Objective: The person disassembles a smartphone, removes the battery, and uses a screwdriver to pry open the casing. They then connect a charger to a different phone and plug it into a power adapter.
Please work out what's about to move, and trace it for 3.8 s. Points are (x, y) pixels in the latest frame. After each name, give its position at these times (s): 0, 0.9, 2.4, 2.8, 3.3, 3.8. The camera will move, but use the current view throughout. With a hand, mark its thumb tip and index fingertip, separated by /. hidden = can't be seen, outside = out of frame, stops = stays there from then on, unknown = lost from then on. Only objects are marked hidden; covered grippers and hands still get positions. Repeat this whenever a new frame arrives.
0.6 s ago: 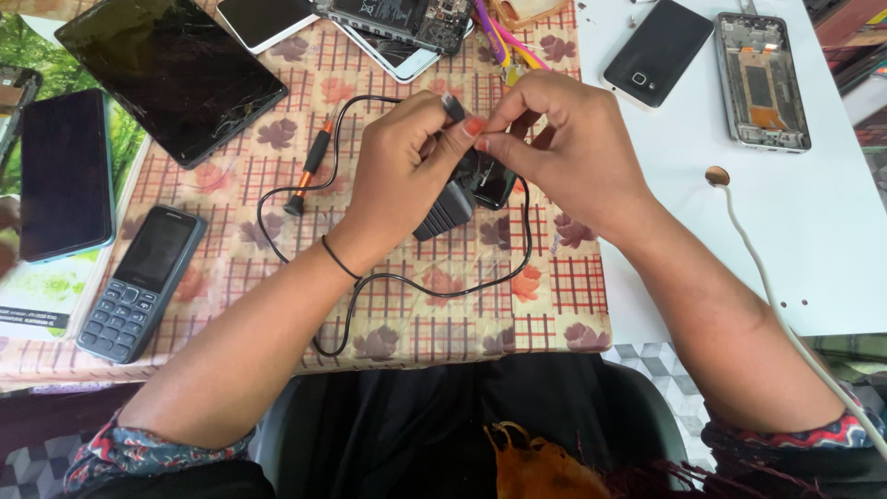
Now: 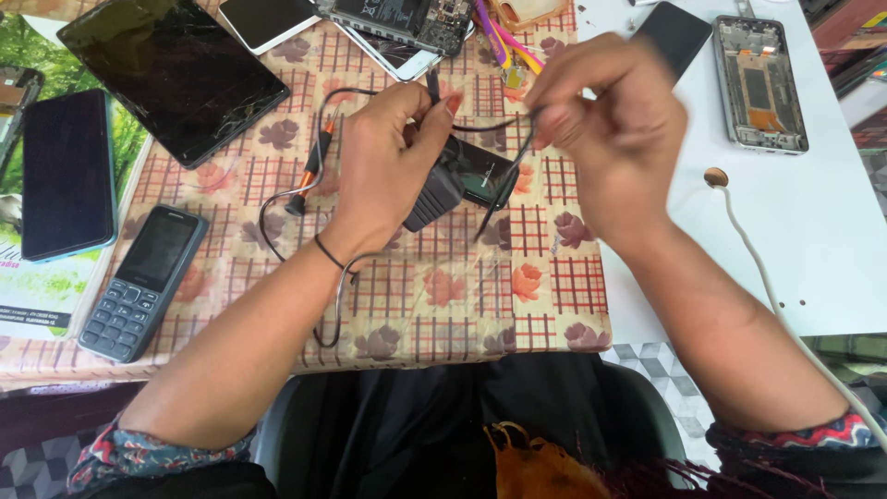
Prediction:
black charger with cable: (434, 194) (443, 210) (445, 204) (453, 207) (448, 207) (428, 199)
left hand: (451, 106)/(427, 132) (488, 136)/(481, 105) (477, 126)/(478, 111) (481, 147)/(472, 108) (481, 143)/(470, 118) (454, 105)/(462, 109)
right hand: (535, 103)/(548, 100) (500, 108)/(510, 99) (495, 116)/(488, 97) (494, 124)/(498, 112) (499, 126)/(497, 117) (512, 129)/(492, 132)

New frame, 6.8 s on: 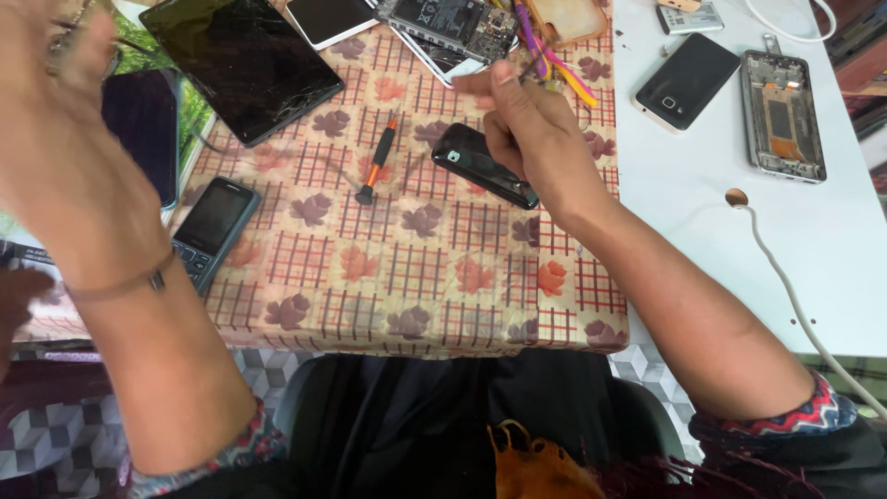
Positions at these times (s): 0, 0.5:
black charger with cable: (132, 62) (327, 140)
left hand: (24, 15)/(48, 2) (416, 153)/(414, 143)
right hand: (500, 80)/(459, 94) (416, 226)/(398, 206)

